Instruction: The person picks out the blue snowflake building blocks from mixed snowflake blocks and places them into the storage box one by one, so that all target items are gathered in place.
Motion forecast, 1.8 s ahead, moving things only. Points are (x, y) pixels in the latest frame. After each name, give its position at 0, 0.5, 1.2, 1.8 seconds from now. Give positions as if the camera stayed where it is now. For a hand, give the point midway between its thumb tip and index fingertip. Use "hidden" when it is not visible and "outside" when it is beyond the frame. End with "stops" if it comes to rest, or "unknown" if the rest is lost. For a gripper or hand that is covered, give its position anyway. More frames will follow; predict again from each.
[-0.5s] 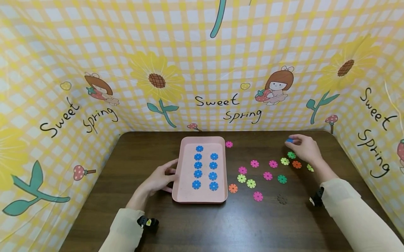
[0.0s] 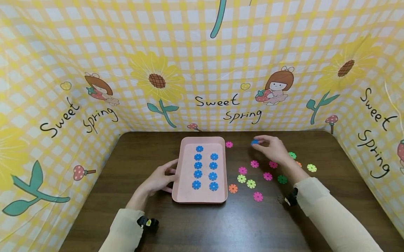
blue snowflake block: (255, 142) (229, 144) (215, 145) (214, 147)
right hand: (246, 141) (221, 144) (207, 145) (206, 146)

